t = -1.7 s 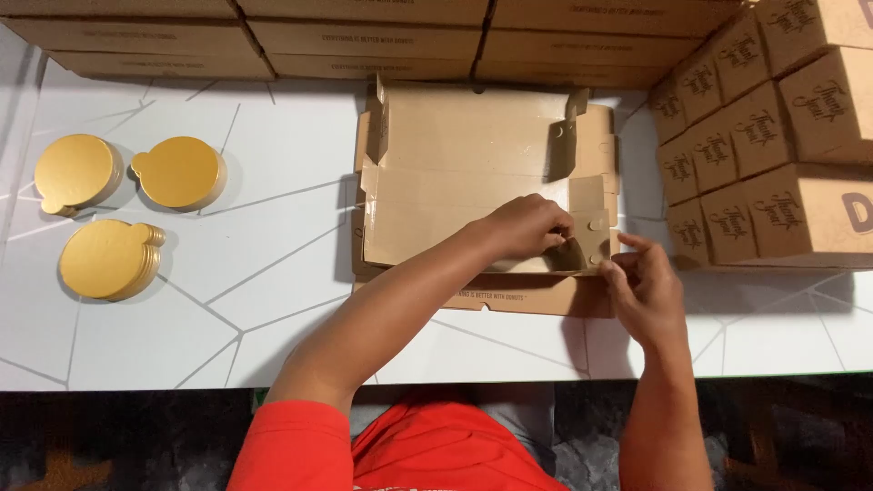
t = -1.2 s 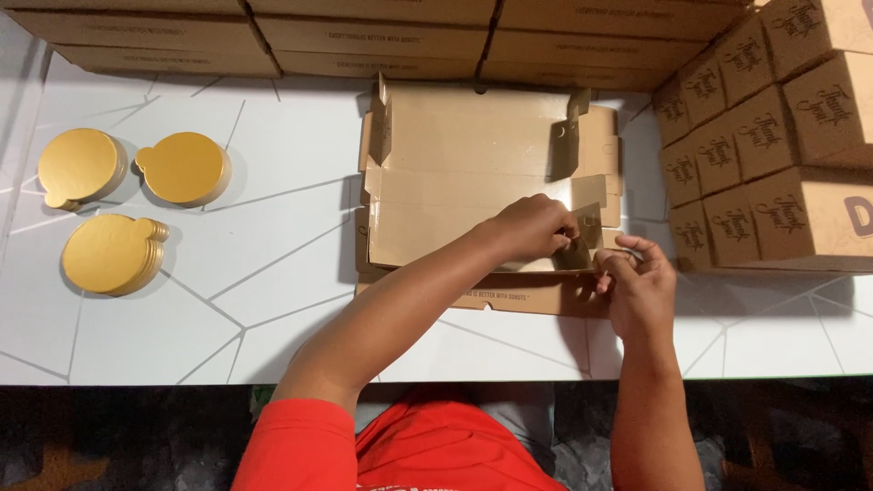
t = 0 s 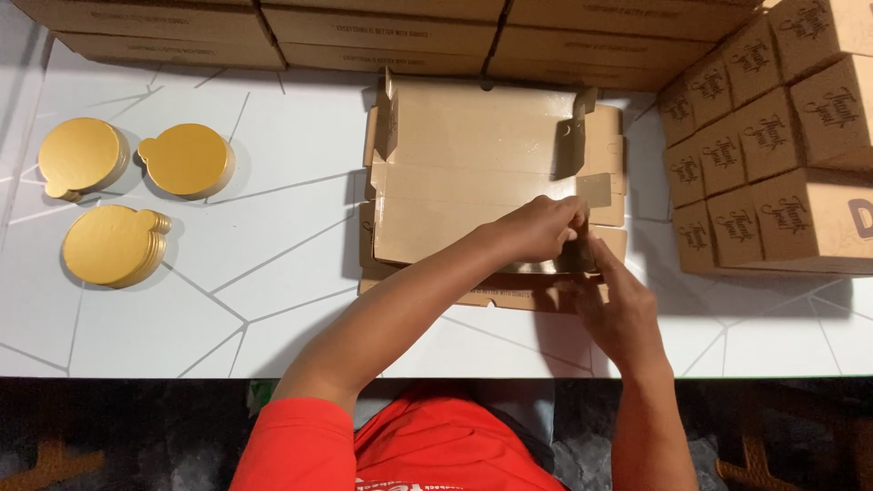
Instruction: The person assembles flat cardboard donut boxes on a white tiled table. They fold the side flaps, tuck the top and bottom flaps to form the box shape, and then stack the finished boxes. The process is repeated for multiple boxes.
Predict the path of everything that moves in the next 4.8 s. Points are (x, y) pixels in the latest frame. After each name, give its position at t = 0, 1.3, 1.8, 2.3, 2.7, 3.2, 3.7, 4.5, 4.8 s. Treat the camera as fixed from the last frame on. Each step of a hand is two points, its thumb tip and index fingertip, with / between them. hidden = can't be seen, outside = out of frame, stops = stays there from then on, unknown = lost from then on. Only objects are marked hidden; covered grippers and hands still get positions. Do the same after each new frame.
brown cardboard donut box: (483, 177) (479, 176) (481, 178) (491, 182) (495, 187) (496, 211) (506, 202) (501, 197) (499, 198)
left hand: (574, 236)/(572, 230) (377, 210)/(373, 173) (395, 171)/(384, 158) (417, 180)/(371, 146) (399, 159)/(397, 145) (392, 195)/(408, 159) (383, 186)/(393, 152) (385, 187)/(394, 184) (383, 182)/(385, 189)
right hand: (579, 274)/(592, 231) (584, 225)/(582, 192) (575, 193)/(581, 173) (575, 210)/(607, 187) (571, 210)/(595, 173) (629, 222)/(652, 229) (444, 212)/(463, 221) (401, 187)/(405, 189) (406, 207)/(407, 197)

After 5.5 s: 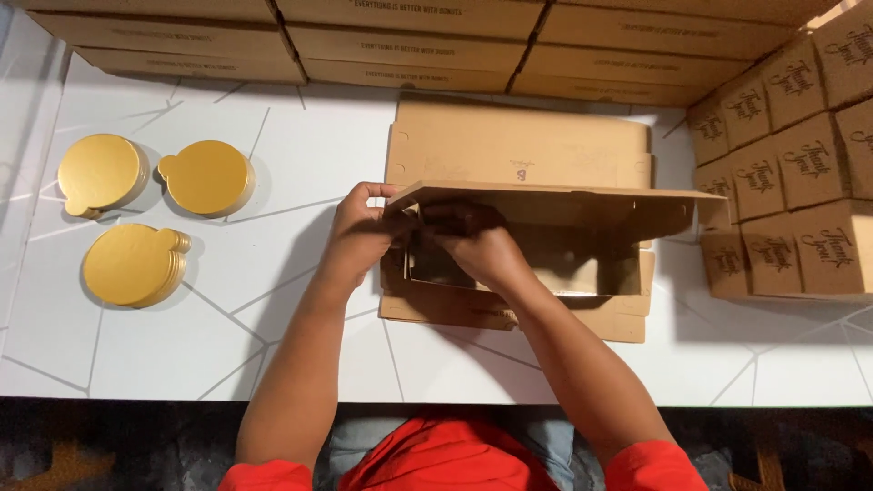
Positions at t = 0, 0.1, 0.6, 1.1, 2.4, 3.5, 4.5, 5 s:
brown cardboard donut box: (529, 235) (530, 235) (532, 242) (533, 236) (529, 242) (518, 207) (513, 224) (514, 219)
left hand: (412, 218)/(395, 198) (410, 218)/(397, 200) (420, 226)/(406, 205) (419, 224)/(421, 213) (524, 299)/(546, 281) (591, 242)/(592, 237) (600, 240)/(590, 246) (605, 234)/(594, 226)
right hand: (429, 235)/(416, 216) (425, 232)/(420, 218) (428, 225)/(424, 218) (453, 245)/(460, 256) (645, 255)/(652, 258) (670, 206)/(671, 223) (632, 235)/(642, 232) (634, 229)/(642, 222)

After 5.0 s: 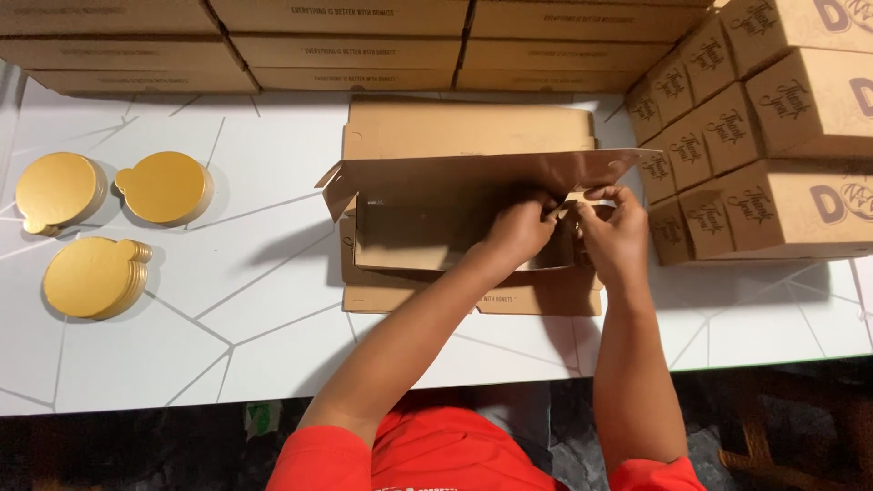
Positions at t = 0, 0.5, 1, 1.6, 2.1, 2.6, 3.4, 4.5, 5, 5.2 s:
brown cardboard donut box: (471, 209) (470, 208) (468, 209) (468, 212) (466, 222) (472, 230) (470, 235) (466, 238) (459, 234) (459, 234)
left hand: (557, 216)/(548, 210) (558, 220)/(547, 218) (560, 220)/(549, 224) (565, 235)/(553, 231) (519, 237)/(520, 240) (376, 235)/(357, 219) (400, 238)/(377, 194) (424, 278)/(412, 202) (428, 278)/(427, 196) (416, 276)/(421, 199)
right hand: (580, 208)/(588, 201) (578, 212)/(590, 201) (576, 214)/(592, 201) (575, 213)/(586, 208) (567, 230)/(580, 224) (571, 239)/(567, 238) (553, 274)/(573, 195) (526, 278)/(525, 220) (448, 277)/(445, 210) (440, 274)/(435, 207)

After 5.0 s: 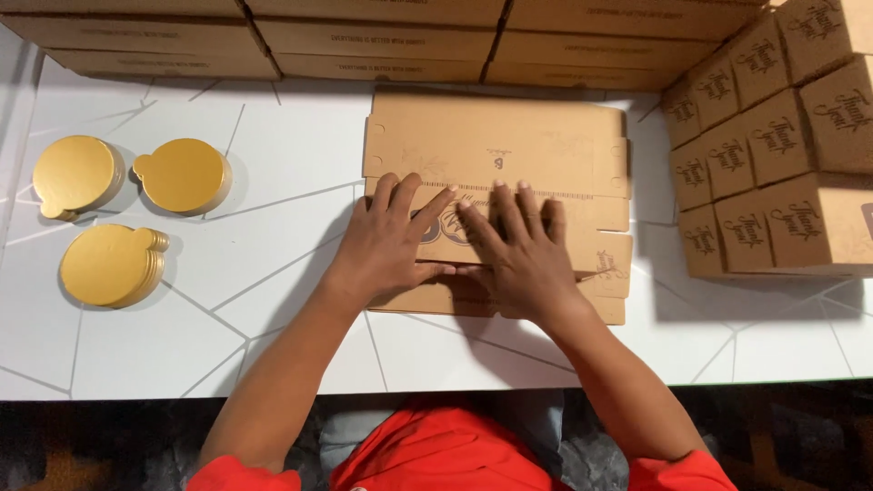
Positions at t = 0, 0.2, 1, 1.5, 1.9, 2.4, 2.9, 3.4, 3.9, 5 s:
left hand: (445, 276)/(449, 192) (433, 273)/(442, 194) (442, 274)/(446, 186) (446, 275)/(447, 187) (441, 273)/(446, 187) (430, 270)/(448, 185) (437, 272)/(445, 184) (439, 273)/(450, 180) (435, 271)/(448, 181) (376, 280)/(406, 178)
right hand: (466, 276)/(466, 207) (458, 272)/(457, 204) (489, 277)/(477, 211) (546, 277)/(538, 221) (553, 264)/(527, 218) (532, 269)/(521, 226) (501, 276)/(503, 209) (481, 281)/(473, 184) (513, 284)/(520, 188) (591, 279)/(572, 229)

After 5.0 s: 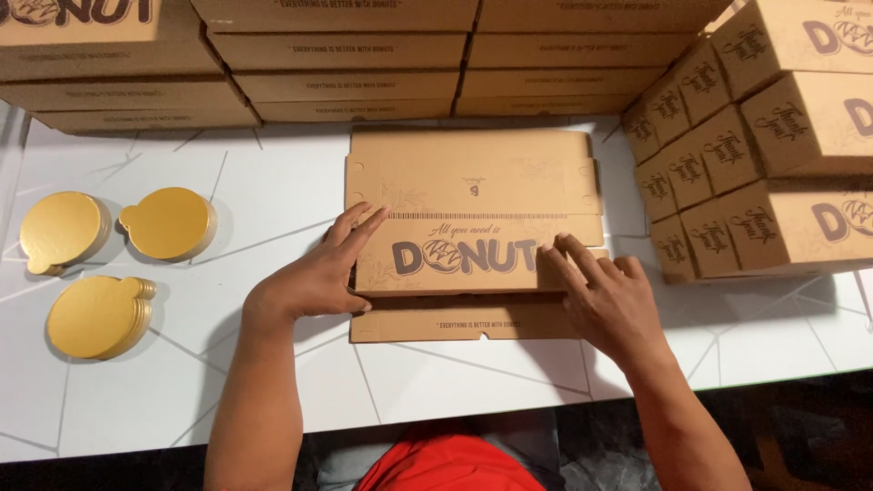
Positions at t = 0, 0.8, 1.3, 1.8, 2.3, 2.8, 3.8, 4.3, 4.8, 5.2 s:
brown cardboard donut box: (465, 256) (472, 236) (467, 235) (468, 238) (469, 250) (463, 246) (471, 253) stops
left hand: (363, 311)/(386, 210) (368, 274)/(370, 224) (369, 283)/(352, 270) (374, 284)/(365, 186) (362, 249)/(367, 193) (355, 242)/(374, 203) (354, 257)/(355, 251) (354, 264)/(356, 256) (361, 266)/(360, 255) (364, 258)/(359, 253)
right hand: (572, 294)/(548, 247) (607, 166)/(619, 160) (568, 210)/(615, 163) (530, 234)/(530, 219) (431, 256)/(463, 247) (356, 230)/(375, 238) (376, 268)/(384, 274) stops

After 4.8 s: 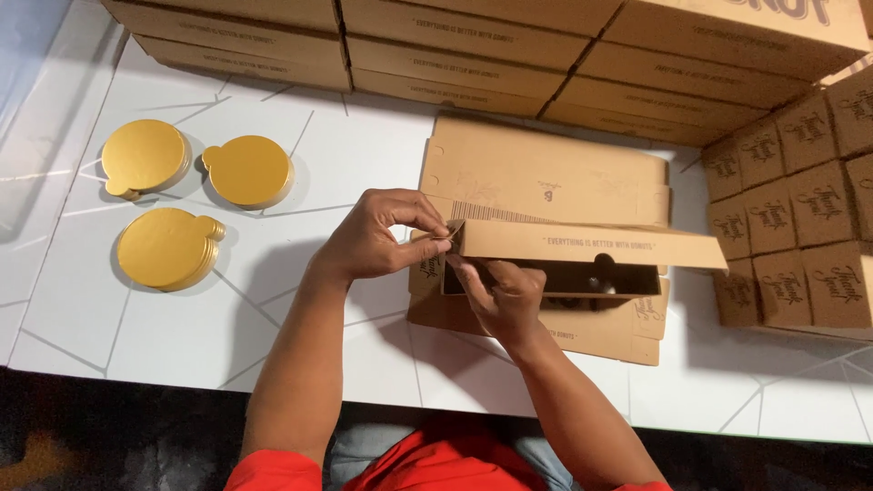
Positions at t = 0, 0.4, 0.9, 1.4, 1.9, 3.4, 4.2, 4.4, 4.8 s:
brown cardboard donut box: (559, 256) (559, 255) (559, 247) (558, 243) (558, 243) (554, 250) (469, 238) stops
left hand: (447, 249)/(449, 238) (451, 242)/(448, 236) (456, 242)/(447, 242) (459, 270)/(440, 252) (456, 253)/(445, 257) (405, 228)/(433, 204) (576, 249)/(585, 250) (618, 253)/(615, 263) (598, 303)/(595, 301)
right hand: (455, 255)/(466, 264) (455, 255)/(463, 263) (465, 252)/(462, 259) (476, 260)/(466, 256) (471, 243)/(463, 236) (484, 247)/(470, 253) (609, 260)/(611, 244) (607, 263)/(604, 259) (603, 260)/(605, 252)

